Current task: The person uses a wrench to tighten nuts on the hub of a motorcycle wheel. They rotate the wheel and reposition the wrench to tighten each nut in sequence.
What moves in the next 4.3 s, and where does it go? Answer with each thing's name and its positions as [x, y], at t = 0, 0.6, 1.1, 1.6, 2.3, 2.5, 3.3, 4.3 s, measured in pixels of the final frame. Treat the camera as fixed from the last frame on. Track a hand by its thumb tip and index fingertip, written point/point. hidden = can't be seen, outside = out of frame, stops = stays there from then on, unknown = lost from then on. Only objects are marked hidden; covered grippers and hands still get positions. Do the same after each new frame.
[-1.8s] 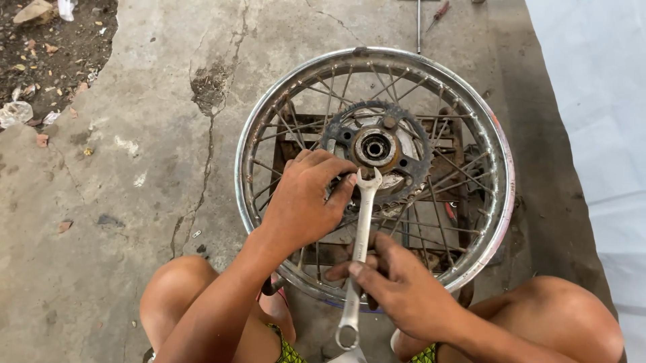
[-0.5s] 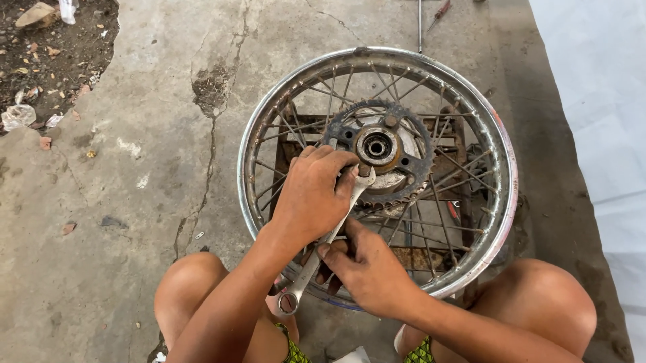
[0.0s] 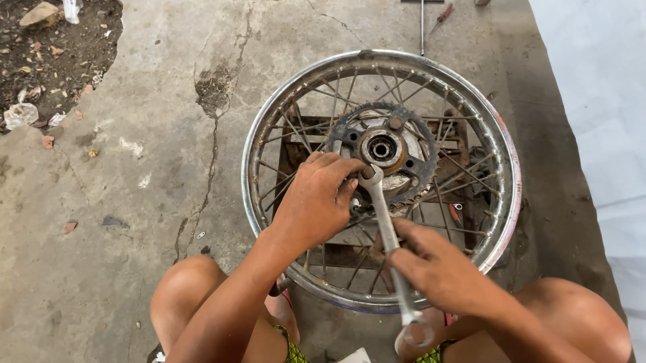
silver combination wrench: [393, 252] [444, 172] [451, 195] [419, 226] [390, 249] [366, 250] [353, 246] [380, 252]
left hand: [348, 186]/[363, 173] [365, 186]/[364, 154] [358, 196]/[358, 161] [351, 183]/[357, 159] [351, 182]/[358, 170] [353, 183]/[360, 171] [350, 182]/[359, 168] [358, 190]/[366, 172]
right hand: [392, 255]/[377, 249] [446, 183]/[445, 160] [455, 211]/[463, 207] [413, 235]/[413, 225] [391, 254]/[381, 244] [368, 256]/[356, 245] [351, 250]/[344, 238] [380, 253]/[370, 249]

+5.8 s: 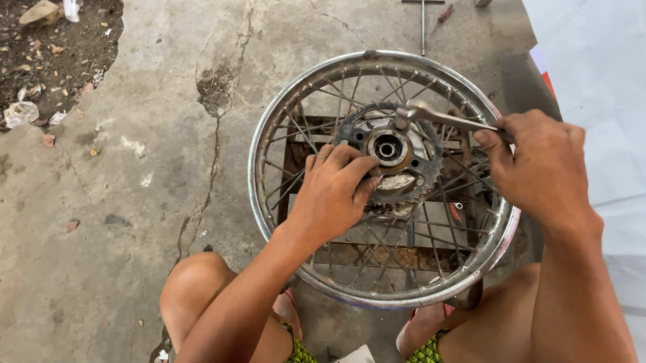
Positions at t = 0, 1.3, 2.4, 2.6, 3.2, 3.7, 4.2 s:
silver combination wrench: [474, 125] [456, 210] [454, 204] [451, 203] [454, 207] [451, 204] [475, 200]
left hand: [371, 183]/[376, 164] [376, 174]/[363, 163] [369, 167]/[352, 158] [370, 151]/[347, 165] [371, 158]/[349, 169] [362, 154]/[352, 161] [380, 159]/[383, 138]
right hand: [485, 136]/[492, 133] [464, 221]/[486, 232] [462, 211]/[487, 229] [464, 209]/[489, 228] [462, 215]/[486, 230] [462, 212]/[486, 229] [484, 209]/[502, 225]

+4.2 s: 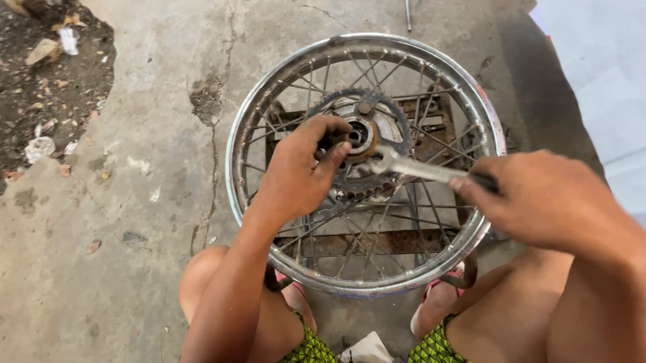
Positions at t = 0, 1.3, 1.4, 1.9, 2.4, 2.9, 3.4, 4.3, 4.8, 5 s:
silver combination wrench: [456, 178] [425, 159] [432, 148] [445, 126] [459, 102] [454, 103] [460, 108] [475, 113] [490, 207] [467, 275]
spoked motorcycle wheel with sprocket: [364, 160] [352, 173] [354, 166] [364, 173] [365, 167] [367, 163] [369, 178] [358, 169] [365, 171] [374, 182]
rusty hex bolt: [364, 108] [355, 115] [361, 105] [371, 115] [375, 106] [377, 99] [376, 115] [363, 115] [393, 129] [403, 148]
left hand: [345, 149]/[345, 127] [316, 124]/[317, 112] [329, 129]/[324, 106] [362, 136]/[342, 108] [358, 129]/[347, 108] [359, 126]/[349, 106] [352, 149]/[316, 121] [320, 276]/[276, 256] [257, 211]/[242, 192] [257, 165]/[254, 152]
right hand: [465, 187]/[488, 201] [440, 176]/[430, 156] [442, 169]/[435, 148] [467, 139]/[449, 125] [476, 110]/[464, 102] [453, 103]/[458, 99] [458, 95]/[473, 103] [484, 126]/[489, 125] [489, 225]/[511, 218] [466, 290]/[490, 301]

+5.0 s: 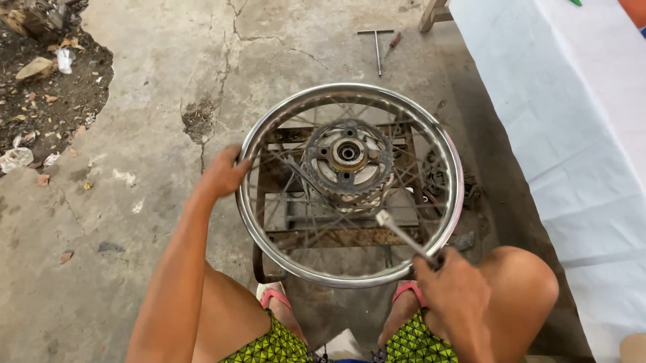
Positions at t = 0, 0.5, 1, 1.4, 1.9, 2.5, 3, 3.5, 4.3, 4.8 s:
silver combination wrench: [420, 251] [455, 218] [427, 256] [385, 249] [355, 265] [344, 251] [349, 255] [353, 256] [355, 257] [359, 256]
spoked motorcycle wheel with sprocket: [349, 179] [352, 178] [347, 188] [342, 197] [347, 193] [346, 195] [347, 197] [345, 190] stops
rusty hex bolt: [373, 154] [377, 161] [368, 179] [363, 205] stops
left hand: [251, 159]/[248, 149] [256, 172]/[247, 168] [247, 151]/[248, 143] [259, 143]/[257, 142] [260, 143]/[254, 139] [260, 145]/[252, 143] [259, 150]/[249, 150] [278, 171]/[269, 146] [337, 258]/[317, 196] [332, 260]/[318, 202]
right hand: [419, 261]/[438, 272] [450, 225]/[469, 253] [435, 266]/[443, 278] [386, 262]/[384, 261] [354, 276]/[354, 269] [339, 260]/[333, 256] [347, 264]/[339, 263] [355, 257]/[340, 275] [352, 255]/[340, 276] [353, 256]/[345, 277]

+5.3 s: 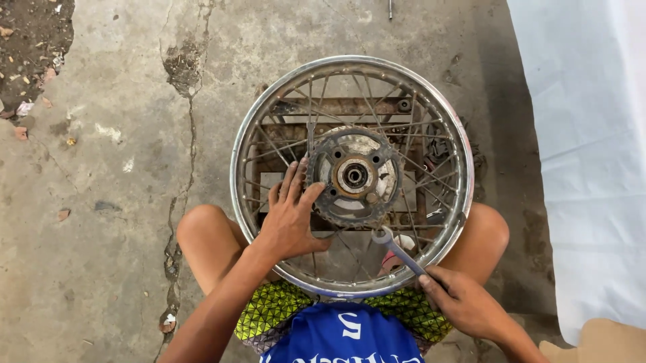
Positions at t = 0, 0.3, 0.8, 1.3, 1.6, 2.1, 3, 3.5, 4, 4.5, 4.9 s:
silver combination wrench: [418, 270] [418, 236] [407, 245] [391, 254] [369, 251] [423, 228] [421, 154] [423, 148] [415, 228] [369, 261] [365, 252]
left hand: [327, 243]/[323, 185] [335, 236]/[323, 178] [339, 234]/[325, 178] [338, 232]/[325, 179] [333, 228]/[323, 179] [331, 231]/[325, 180] [333, 222]/[328, 175] [337, 224]/[328, 174] [336, 231]/[329, 180] stops
right hand: [425, 281]/[419, 292] [410, 253]/[408, 244] [405, 260]/[410, 236] [384, 265]/[395, 234] [358, 258]/[372, 229] [423, 241]/[425, 216] [440, 154]/[415, 142] [434, 144]/[417, 138] [412, 240]/[404, 233] [366, 256]/[360, 258] [364, 246]/[356, 247]

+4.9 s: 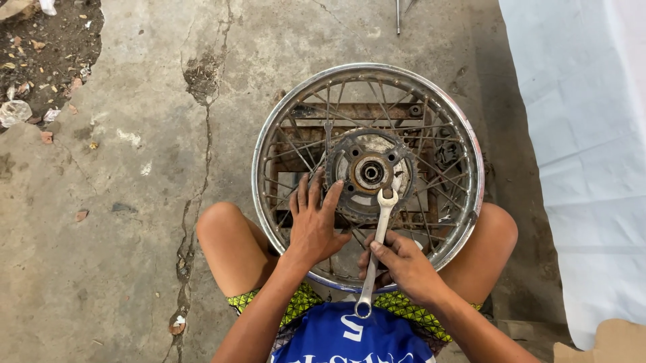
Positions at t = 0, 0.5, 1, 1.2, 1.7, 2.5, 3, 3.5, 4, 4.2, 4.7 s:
silver combination wrench: [376, 252] [398, 251] [422, 235] [432, 225] [442, 195] [446, 171] [437, 213] [417, 242] [424, 232] [434, 220] [439, 189]
left hand: [344, 234]/[340, 182] [346, 231]/[340, 181] [347, 226]/[340, 176] [347, 226]/[340, 176] [353, 228]/[340, 177] [382, 220]/[369, 163] [381, 222]/[370, 168] [380, 218]/[370, 169] [379, 223]/[369, 158] [382, 224]/[370, 154] [378, 222]/[370, 161]
right hand: [375, 246]/[366, 247] [392, 240]/[383, 249] [411, 225]/[409, 241] [414, 218]/[425, 235] [409, 191]/[435, 195] [404, 186]/[436, 179] [426, 217]/[427, 207] [411, 234]/[409, 228] [413, 224]/[413, 220] [424, 214]/[422, 212] [428, 192]/[422, 192]

